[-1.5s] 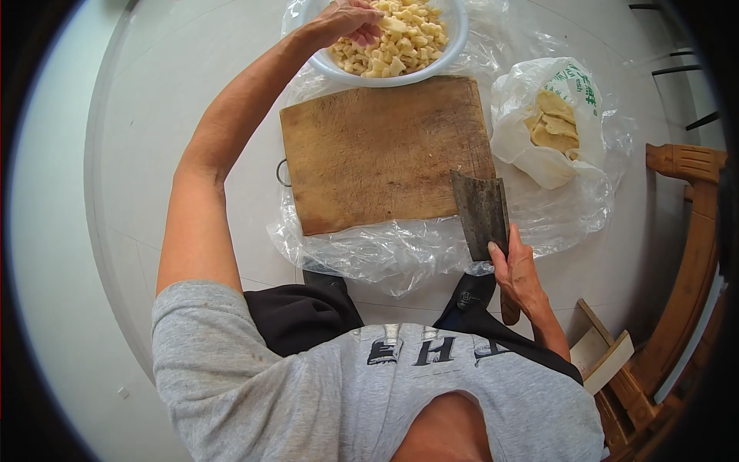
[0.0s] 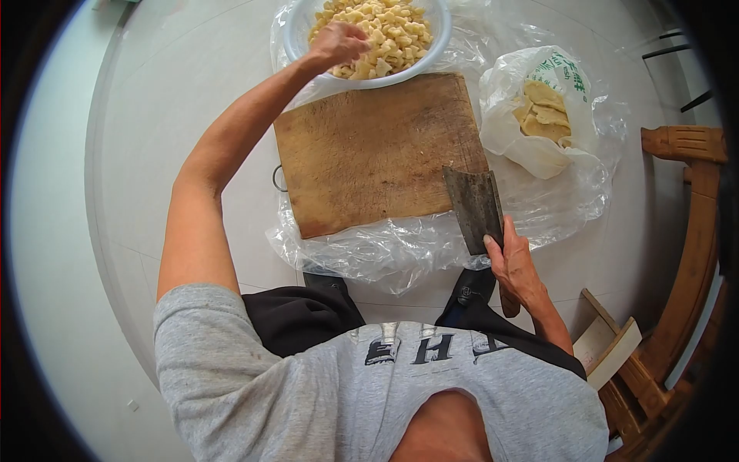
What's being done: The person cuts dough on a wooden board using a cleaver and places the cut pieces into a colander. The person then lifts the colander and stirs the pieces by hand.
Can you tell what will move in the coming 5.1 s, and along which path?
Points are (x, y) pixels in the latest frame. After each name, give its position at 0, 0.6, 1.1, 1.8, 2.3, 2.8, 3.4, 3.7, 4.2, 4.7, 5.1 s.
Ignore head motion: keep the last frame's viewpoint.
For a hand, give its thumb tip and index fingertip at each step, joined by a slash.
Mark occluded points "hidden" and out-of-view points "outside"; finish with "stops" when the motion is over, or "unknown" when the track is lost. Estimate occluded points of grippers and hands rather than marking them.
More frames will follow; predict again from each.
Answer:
cleaver with wooden handle: (476, 211) (475, 209) (476, 209) (480, 190) (471, 175) (459, 156) (466, 192) (463, 199) (475, 222) (460, 230) (461, 231)
small pale dough strip: hidden (438, 134) (436, 135) (435, 145) (433, 144) (436, 147) (441, 151) hidden hidden hidden hidden
small pale dough strip: hidden hidden (432, 118) (428, 133) (428, 134) hidden hidden hidden hidden hidden hidden
left hand: (371, 43)/(363, 41) (426, 132)/(433, 123) (433, 125)/(431, 114) (425, 143)/(429, 126) (426, 145)/(428, 129) (424, 144)/(423, 133) (433, 140)/(435, 131) (446, 154)/(441, 149) (434, 160)/(445, 155) (338, 21)/(351, 12) (357, 42)/(365, 26)
right hand: (491, 238)/(500, 228) (491, 240)/(501, 230) (491, 241)/(501, 231) (495, 225)/(504, 217) (485, 206)/(497, 198) (474, 183)/(485, 180) (496, 238)/(497, 221) (498, 238)/(496, 219) (494, 250)/(495, 236) (473, 267)/(485, 243) (478, 269)/(495, 251)

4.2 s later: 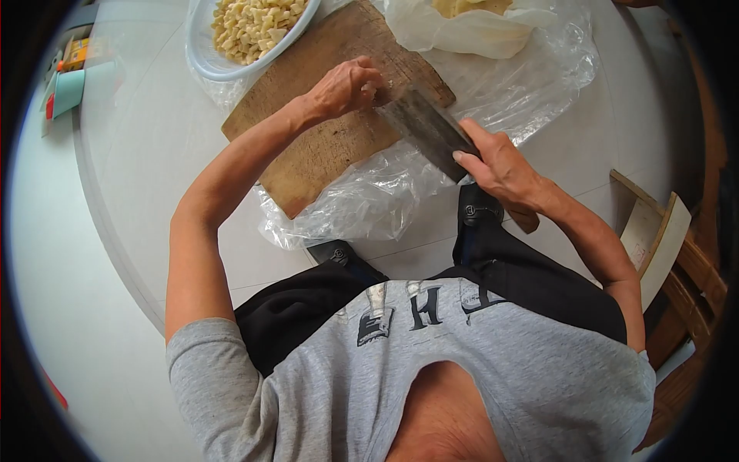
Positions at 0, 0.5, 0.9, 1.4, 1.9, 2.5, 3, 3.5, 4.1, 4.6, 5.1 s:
cleaver with wooden handle: (430, 132) (432, 148) (432, 147) (390, 156) (390, 156) (390, 156) (390, 156) (432, 148) (415, 93) (403, 87) (432, 126)
small pale dough chunk: hidden hidden hidden hidden hidden hidden (330, 61) (371, 70) (368, 70) (367, 64) hidden
left hand: (368, 89)/(377, 79) (211, 27)/(221, 11) (239, 30)/(239, 14) (217, 43)/(225, 29) (245, 53)/(241, 47) (237, 43)/(239, 42) (316, 60)/(322, 59) (362, 73)/(362, 69) (363, 73)/(359, 73) (368, 80)/(364, 79) (362, 74)/(364, 64)
right hand: (462, 153)/(458, 138) (462, 182)/(466, 151) (468, 182)/(479, 156) unknown

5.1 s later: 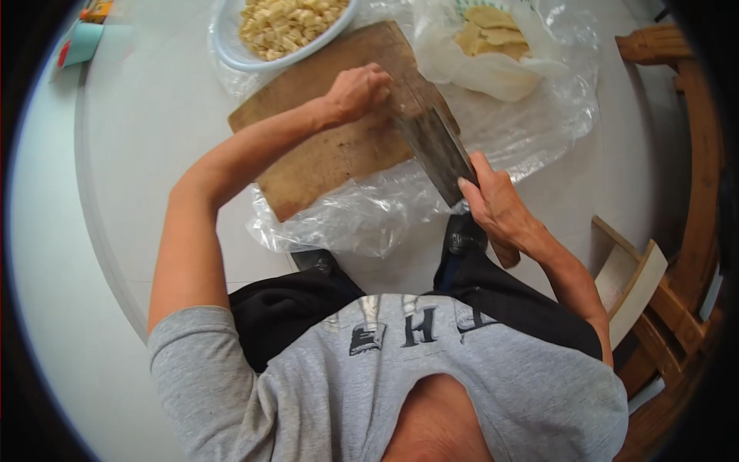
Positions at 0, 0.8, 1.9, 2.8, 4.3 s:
cleaver with wooden handle: (439, 155) (442, 166) (422, 173) stops
pale blue plastic colander of dough pieces: (288, 20) (288, 20) (288, 20) (258, 15) (259, 1)
left hand: (378, 93)/(383, 85) (268, 26)/(257, 20) (238, 56)/(230, 71) (238, 62)/(247, 63) (221, 40)/(229, 49)
right hand: (465, 181)/(473, 170) (460, 193)/(466, 187) (453, 172)/(461, 164) (286, 39)/(289, 40) outside/(306, 3)

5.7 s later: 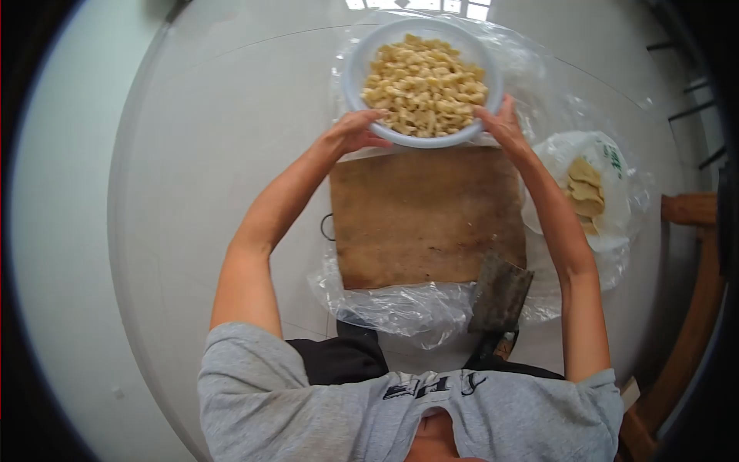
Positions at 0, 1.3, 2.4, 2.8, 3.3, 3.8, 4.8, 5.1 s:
pale blue plastic colander of dough pieces: (423, 83) (442, 214) (434, 224) (431, 225) stops
left hand: (385, 112)/(384, 116) (389, 273)/(390, 253) (374, 276)/(375, 247) (374, 282)/(375, 254) (373, 284)/(375, 256) (372, 277)/(375, 252) (374, 285)/(377, 258) (376, 272)/(379, 248)
right hand: (475, 106)/(489, 94) (501, 256)/(505, 228) (490, 267)/(503, 223) (493, 267)/(503, 227) (492, 273)/(500, 240) (492, 264)/(498, 234) (491, 270)/(497, 241) (492, 254)/(496, 229)

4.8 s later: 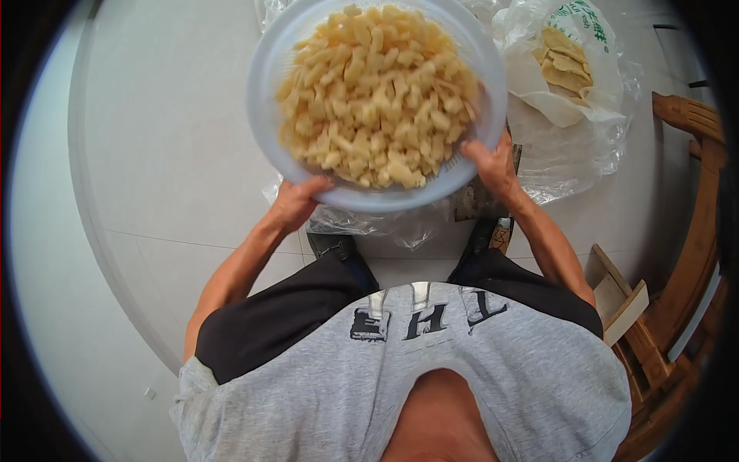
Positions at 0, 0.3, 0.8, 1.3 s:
left hand: (329, 179)/(330, 149) (325, 161)/(329, 136) (294, 94)/(285, 67) (418, 156)/(435, 130)
right hand: (467, 139)/(470, 106) (466, 120)/(466, 94) (466, 118)/(467, 90) (468, 118)/(467, 87)

